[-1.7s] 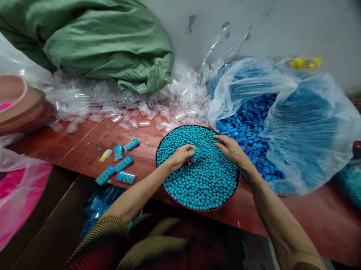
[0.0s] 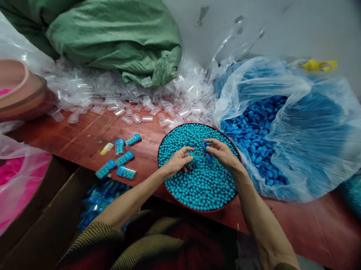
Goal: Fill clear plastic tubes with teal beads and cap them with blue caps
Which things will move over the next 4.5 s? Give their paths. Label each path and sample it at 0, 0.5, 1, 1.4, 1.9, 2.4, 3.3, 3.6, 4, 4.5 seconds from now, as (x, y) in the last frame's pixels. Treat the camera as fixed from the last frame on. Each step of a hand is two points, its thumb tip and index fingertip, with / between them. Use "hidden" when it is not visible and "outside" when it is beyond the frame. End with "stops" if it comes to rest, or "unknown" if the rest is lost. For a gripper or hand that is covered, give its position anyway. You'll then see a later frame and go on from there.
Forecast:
clear tube of teal beads: (191, 158) (192, 158) (195, 161) (195, 164) (196, 166) (195, 168) (198, 169) (197, 168) (150, 153) (126, 149)
blue plastic cap: (205, 146) (199, 153) (196, 156) (196, 159) (198, 161) (197, 163) (199, 163) (198, 162) (152, 148) (130, 146)
left hand: (196, 157)/(195, 151) (200, 157)/(198, 151) (199, 159)/(199, 150) (199, 162)/(200, 154) (199, 166)/(201, 156) (198, 165)/(198, 160) (204, 166)/(202, 161) (204, 166)/(200, 160) (154, 153)/(154, 145) (162, 158)/(159, 150)
right hand: (204, 148)/(202, 143) (204, 157)/(197, 152) (204, 160)/(198, 156) (204, 163)/(199, 161) (204, 166)/(201, 165) (205, 169)/(204, 163) (188, 177)/(197, 157) (187, 177)/(197, 154) (216, 170)/(217, 157) (239, 169)/(240, 168)

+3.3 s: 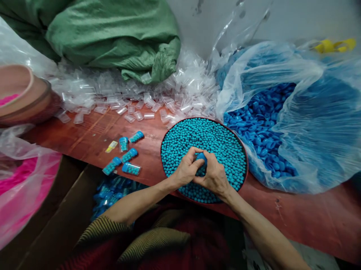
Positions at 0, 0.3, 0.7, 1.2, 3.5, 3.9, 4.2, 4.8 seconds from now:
round bowl of teal beads: (204, 160) (204, 160) (204, 160) (202, 160) (201, 170) stops
clear tube of teal beads: (201, 163) (200, 162) (152, 149) (129, 146) hidden hidden hidden hidden
blue plastic cap: (201, 157) (200, 156) (154, 144) (132, 143) hidden hidden hidden hidden
bunch of clear plastic tubes: hidden hidden hidden hidden (186, 112) (194, 109) (199, 113) (198, 127)
left hand: (206, 160)/(204, 155) (206, 159)/(203, 154) (156, 148)/(156, 141) (164, 154)/(162, 146) unknown
right hand: (191, 171)/(199, 150) (190, 171)/(199, 148) (219, 163)/(220, 150) (244, 161)/(245, 161) (199, 99)/(201, 97) (202, 97)/(200, 100) (206, 107)/(204, 110) (213, 127)/(207, 126)

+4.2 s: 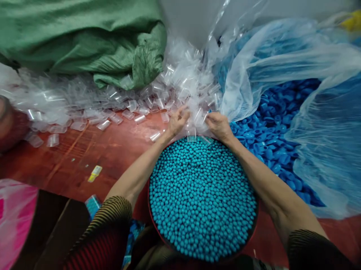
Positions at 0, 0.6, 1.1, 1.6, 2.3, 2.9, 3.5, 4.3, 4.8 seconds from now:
bunch of clear plastic tubes: (197, 124) (197, 143) (196, 154) (187, 155) (205, 162) (198, 182) (206, 182) (192, 183) (195, 174)
left hand: (191, 110)/(190, 105) (182, 148)/(184, 145) (196, 170)/(199, 160) (172, 165)/(174, 157) (178, 136)/(180, 128) (184, 181)/(183, 174) (203, 191)/(200, 183) (195, 196)/(198, 183) (196, 194)/(196, 185)
right hand: (205, 117)/(203, 119) (215, 142)/(207, 140) (211, 156)/(197, 154) (190, 159)/(188, 146) (211, 166)/(209, 160) (210, 183)/(205, 171) (211, 182)/(210, 174) (207, 131)/(209, 121) (204, 170)/(201, 165)

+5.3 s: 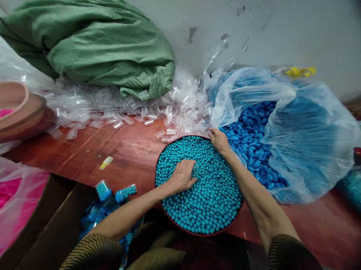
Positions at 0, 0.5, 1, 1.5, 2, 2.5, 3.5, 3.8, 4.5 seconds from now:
bunch of clear plastic tubes: (192, 170) (196, 168) (197, 166) (182, 175) (185, 171) (189, 170) (190, 171) (190, 174) (189, 175)
handful of blue caps: hidden hidden hidden hidden hidden hidden (259, 152) (235, 143) (224, 152)
left hand: (195, 178)/(197, 166) (195, 178)/(197, 161) (199, 172)/(199, 159) (178, 184)/(183, 165) (186, 181)/(186, 161) (196, 176)/(192, 158) (192, 176)/(193, 167) (193, 176)/(193, 171) (193, 176)/(193, 172)
right hand: (210, 133)/(209, 129) (200, 164)/(194, 157) (198, 164)/(195, 147) (189, 202)/(187, 198) (210, 151)/(207, 148) (207, 148)/(198, 150) (246, 147)/(247, 145) (228, 142)/(225, 141) (242, 174)/(237, 174)

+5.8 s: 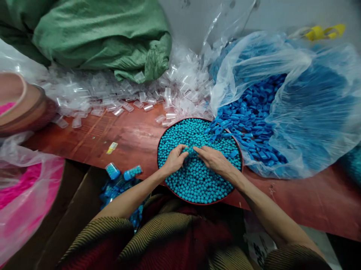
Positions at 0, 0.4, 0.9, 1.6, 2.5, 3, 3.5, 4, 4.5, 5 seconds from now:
clear tube of teal beads: (187, 152) (188, 153) (191, 157) (192, 159) (194, 157) (193, 162) (142, 152) (135, 142) stops
blue plastic cap: (193, 149) (195, 150) (195, 152) (193, 153) (194, 150) (192, 156) (144, 148) (134, 139) stops
blue plastic cap: hidden hidden hidden hidden hidden hidden hidden (215, 141) (213, 152) (209, 147)
left hand: (188, 152)/(189, 149) (190, 152)/(190, 150) (194, 157)/(194, 149) (194, 156)/(195, 148) (196, 156)/(195, 144) (197, 159)/(195, 154) (148, 150)/(146, 143) (195, 153)/(196, 148) (195, 153)/(196, 150) (196, 150)/(195, 150)
right hand: (200, 155)/(192, 150) (200, 152)/(195, 149) (199, 154)/(199, 156) (199, 159)/(194, 158) (185, 171)/(193, 143) (184, 171)/(192, 149) (216, 156)/(213, 153) (213, 144)/(213, 138) (214, 155)/(213, 151) (208, 150)/(206, 146)

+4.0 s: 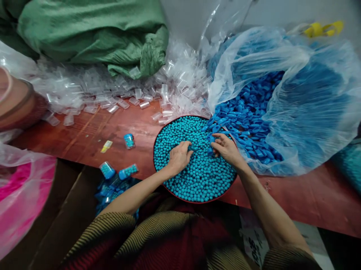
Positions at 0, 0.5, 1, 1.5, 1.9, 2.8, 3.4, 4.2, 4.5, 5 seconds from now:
clear tube of teal beads: (189, 149) (189, 151) (189, 152) (191, 153) (193, 154) (194, 156) (194, 158) (193, 154) (196, 158) (192, 159)
blue plastic cap: (212, 140) (210, 150) (206, 145) (197, 145) (195, 150) (196, 153) (195, 155) (194, 149) (196, 151) (192, 152)
left hand: (192, 151)/(193, 146) (192, 151)/(193, 149) (193, 148)/(192, 149) (197, 152)/(195, 147) (195, 155)/(197, 146) (197, 158)/(199, 147) (197, 159)/(198, 152) (197, 155)/(195, 142) (199, 156)/(197, 146) (196, 155)/(193, 150)
right hand: (211, 143)/(210, 137) (211, 153)/(211, 149) (205, 149)/(203, 144) (201, 149)/(197, 143) (201, 152)/(195, 149) (200, 156)/(195, 157) (199, 157)/(194, 160) (196, 155)/(193, 145) (187, 167)/(194, 144) (184, 169)/(191, 146)

